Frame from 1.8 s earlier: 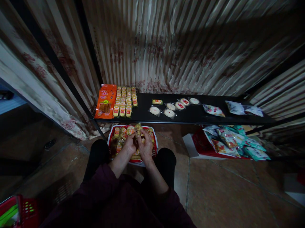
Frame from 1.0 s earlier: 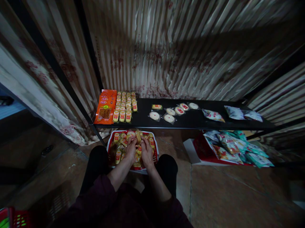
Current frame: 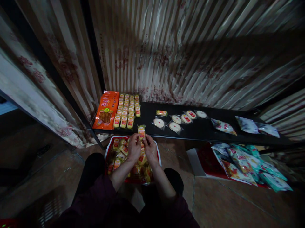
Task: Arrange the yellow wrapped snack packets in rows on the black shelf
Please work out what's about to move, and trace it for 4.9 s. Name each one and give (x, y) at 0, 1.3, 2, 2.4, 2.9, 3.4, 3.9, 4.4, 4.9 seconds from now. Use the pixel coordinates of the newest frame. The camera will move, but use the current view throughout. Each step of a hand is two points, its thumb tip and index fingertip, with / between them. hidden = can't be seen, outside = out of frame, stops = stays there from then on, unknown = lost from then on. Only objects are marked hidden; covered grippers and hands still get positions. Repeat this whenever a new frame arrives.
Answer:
yellow snack packet with red label: (142, 132) (140, 115) (139, 114) (139, 113) (138, 114) (138, 114) (137, 116) stops
left hand: (138, 141)/(141, 136) (143, 122)/(141, 117) (145, 120)/(145, 115) (142, 121)/(141, 116) (143, 121)/(141, 117) (143, 121)/(142, 118) (142, 128)/(143, 124) (140, 141)/(143, 137) (134, 160)/(137, 152)
right hand: (144, 139)/(143, 135) (142, 122)/(141, 118) (143, 122)/(141, 118) (142, 120)/(142, 115) (143, 121)/(142, 115) (143, 121)/(142, 115) (144, 128)/(141, 122) (141, 140)/(138, 133) (138, 162)/(138, 152)

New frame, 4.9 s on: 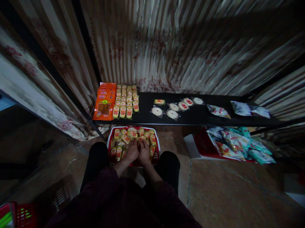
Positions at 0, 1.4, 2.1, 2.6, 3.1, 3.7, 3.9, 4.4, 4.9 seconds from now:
left hand: (135, 147)/(138, 141) (136, 142)/(137, 135) (140, 140)/(139, 135) (141, 140)/(140, 135) (141, 142)/(139, 135) (141, 141)/(137, 135) (141, 141)/(138, 138) (140, 140)/(139, 139) (141, 140)/(140, 140)
right hand: (139, 149)/(139, 141) (141, 144)/(141, 136) (145, 144)/(144, 136) (143, 145)/(144, 135) (145, 143)/(143, 137) (144, 142)/(144, 136) (144, 143)/(145, 137) (144, 143)/(144, 138) (144, 144)/(143, 138)

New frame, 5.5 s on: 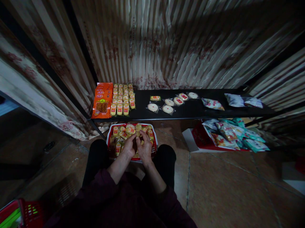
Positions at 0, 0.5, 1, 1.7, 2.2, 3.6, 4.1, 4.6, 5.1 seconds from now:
yellow snack packet with red label: (138, 130) (138, 131) (138, 133) (138, 129) (138, 128) (137, 107) (134, 106) stops
left hand: (137, 134)/(138, 133) (137, 135)/(137, 133) (136, 135)/(135, 131) (136, 135)/(138, 132) (139, 136)/(140, 132) (138, 114)/(137, 109) stops

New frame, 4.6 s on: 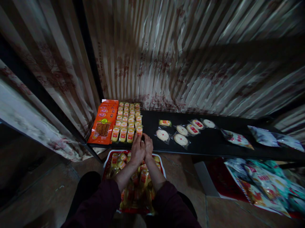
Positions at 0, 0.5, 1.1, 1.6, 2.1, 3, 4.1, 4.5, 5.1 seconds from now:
left hand: (142, 142)/(142, 135) (142, 144)/(141, 137) (142, 144)/(142, 138) (142, 146)/(142, 141) (143, 163)/(145, 156) (141, 184)/(144, 176) (140, 189)/(142, 180) (143, 186)/(142, 178) (144, 190)/(141, 181)
right hand: (143, 141)/(142, 134) (143, 140)/(141, 132) (143, 141)/(142, 132) (144, 141)/(142, 133) (145, 158)/(141, 147) (146, 182)/(144, 173) (144, 184)/(145, 173) (145, 188)/(144, 176) (146, 191)/(142, 181)

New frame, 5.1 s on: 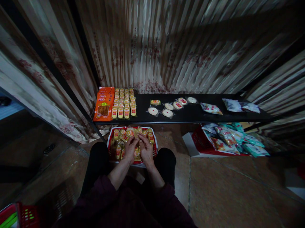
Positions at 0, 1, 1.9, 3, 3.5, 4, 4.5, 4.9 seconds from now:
yellow snack packet with red label: (136, 134) (137, 139) (137, 141) (137, 138) (138, 139) (138, 137) (137, 133) (136, 126)
left hand: (139, 140)/(137, 137) (136, 142)/(135, 140) (136, 144)/(136, 141) (134, 141)/(135, 140) (135, 143)/(136, 140) (136, 145)/(137, 140) (136, 143)/(138, 138) (135, 136)/(136, 130)
right hand: (140, 141)/(137, 136) (141, 143)/(138, 137) (141, 144)/(137, 138) (137, 143)/(138, 140) (142, 142)/(142, 139) (141, 141)/(141, 138) (139, 138)/(139, 135) (138, 131)/(138, 129)

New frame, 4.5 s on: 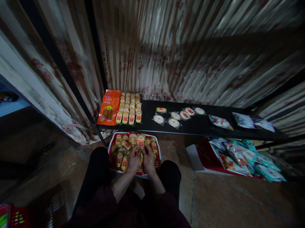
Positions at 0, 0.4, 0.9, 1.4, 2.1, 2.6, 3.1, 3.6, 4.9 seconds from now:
yellow snack packet with red label: (141, 142) (140, 134) (141, 124) (140, 120) stops
left hand: (139, 152)/(141, 147) (139, 145)/(140, 138) (140, 134)/(141, 128) (138, 130)/(140, 123) (138, 132)/(140, 125) (138, 132)/(141, 124) (138, 132)/(140, 123) (137, 132)/(140, 123) (138, 132)/(141, 125)
right hand: (142, 147)/(142, 143) (142, 140)/(142, 136) (143, 130)/(143, 127) (142, 125)/(142, 122) (142, 125)/(142, 122) (143, 120)/(143, 117) (142, 117)/(140, 115) (141, 118)/(141, 116) (141, 124)/(141, 119)

